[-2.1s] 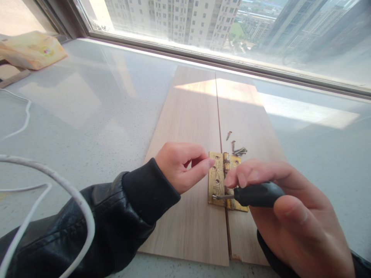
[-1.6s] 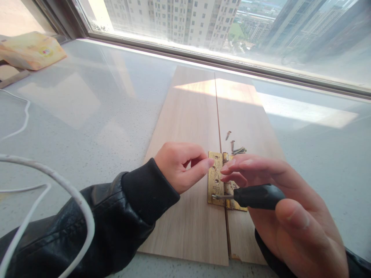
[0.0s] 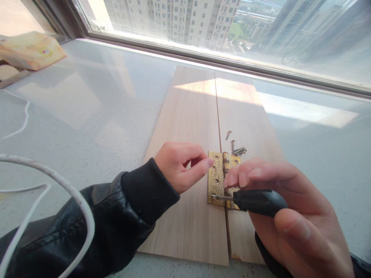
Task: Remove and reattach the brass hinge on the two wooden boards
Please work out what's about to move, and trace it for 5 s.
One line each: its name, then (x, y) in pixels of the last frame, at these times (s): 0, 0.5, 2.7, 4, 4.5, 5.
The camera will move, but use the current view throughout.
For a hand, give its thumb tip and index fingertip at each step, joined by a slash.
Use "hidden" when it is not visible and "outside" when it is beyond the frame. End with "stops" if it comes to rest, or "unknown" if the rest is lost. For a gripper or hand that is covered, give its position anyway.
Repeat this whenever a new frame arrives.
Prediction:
black-handled screwdriver: (253, 201) (259, 207) hidden (267, 237) (272, 227) (263, 215)
right hand: (280, 210)/(254, 181) (296, 225)/(241, 197) unknown

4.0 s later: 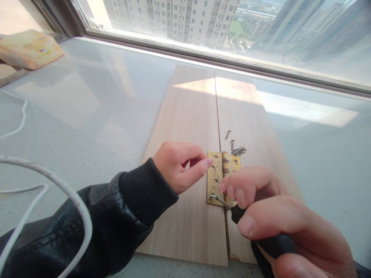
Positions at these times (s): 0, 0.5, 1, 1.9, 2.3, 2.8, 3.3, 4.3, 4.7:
black-handled screwdriver: (267, 240) (272, 229) (262, 217) (282, 225) (286, 222) (284, 219) (271, 220) (286, 224) (286, 219)
small metal screw: (213, 196) (215, 197) (217, 198) (231, 207) (229, 208) (229, 207) (230, 207) (231, 207) (228, 206)
left hand: (211, 160)/(203, 171) (211, 160)/(203, 171) (210, 160)/(203, 170) (189, 136)/(165, 154) (189, 138)/(165, 153) stops

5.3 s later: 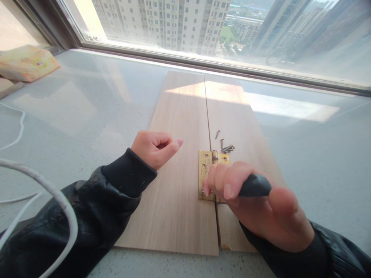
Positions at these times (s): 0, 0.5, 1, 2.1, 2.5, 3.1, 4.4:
black-handled screwdriver: (250, 187) (239, 190) (262, 207) (275, 194) (224, 204) (247, 178) (271, 151)
small metal screw: (205, 192) (204, 192) hidden (206, 191) (211, 178) (215, 167) hidden
right hand: (300, 192)/(228, 202) (278, 186)/(231, 185) (296, 168)/(244, 213) (239, 205)/(238, 200) (205, 191)/(219, 203) (228, 172)/(224, 176) (243, 149)/(243, 154)

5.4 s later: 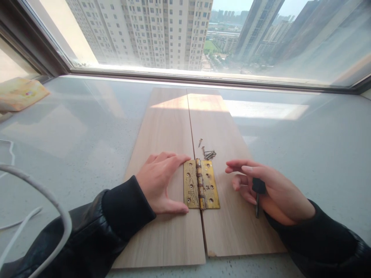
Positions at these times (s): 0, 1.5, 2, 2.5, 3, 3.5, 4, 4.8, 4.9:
black-handled screwdriver: (259, 190) (255, 177) (254, 190) (256, 194) stops
brass hinge: (201, 184) (207, 175) (208, 176) stops
left hand: (187, 207)/(190, 160) (183, 175)/(179, 161) (179, 176)/(176, 176) (184, 180)/(179, 179) (185, 181)/(180, 181) (185, 183)/(178, 184) (185, 180)/(174, 184) (187, 181)/(168, 183) (187, 182)/(168, 183)
right hand: (239, 165)/(227, 164) (226, 173)/(230, 178) (226, 181)/(230, 185) (226, 184)/(230, 187) (227, 185)/(231, 186) (228, 185)/(231, 186) (227, 184)/(229, 185) (228, 186)/(230, 188) (228, 186)/(230, 188)

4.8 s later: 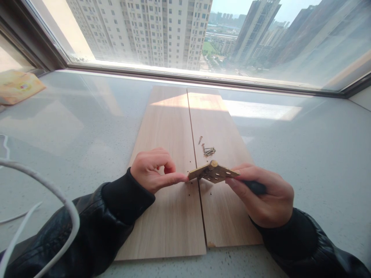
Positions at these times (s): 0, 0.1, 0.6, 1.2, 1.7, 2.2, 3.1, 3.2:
black-handled screwdriver: (254, 188) (255, 188) (255, 188) (255, 190) (254, 191) (254, 187) (229, 166) (229, 168)
brass hinge: (212, 171) (212, 171) (212, 174) (212, 174) (211, 172) (210, 172) (201, 182) (200, 182)
left hand: (189, 176)/(170, 178) (189, 176)/(170, 178) (189, 174)/(167, 175) (189, 178)/(167, 175) (191, 177)/(169, 177) (192, 176)/(169, 176) (178, 155)/(167, 173) (175, 153)/(168, 172)
right hand: (228, 180)/(230, 181) (228, 181)/(230, 182) (228, 182)/(230, 183) (227, 182)/(230, 185) (225, 184)/(227, 185) (224, 180)/(229, 185) (209, 164)/(214, 172) (213, 164)/(220, 174)

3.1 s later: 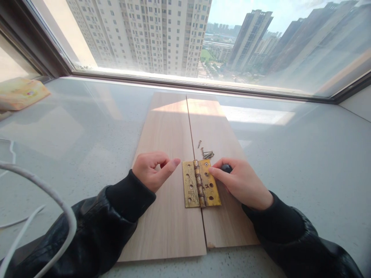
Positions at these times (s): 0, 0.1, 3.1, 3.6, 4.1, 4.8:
black-handled screwdriver: (226, 168) (227, 171) (126, 127) (93, 138) stops
brass hinge: (200, 184) (199, 184) (44, 143) stops
light wooden board: (166, 162) (166, 162) (6, 115) (1, 109) stops
light wooden board with chipped corner: (223, 156) (223, 156) (88, 142) (92, 130) stops
right hand: (208, 167)/(213, 175) (211, 167)/(218, 177) (92, 137)/(95, 133) (114, 154)/(118, 142) (175, 195)/(184, 197) (190, 185)/(186, 187)

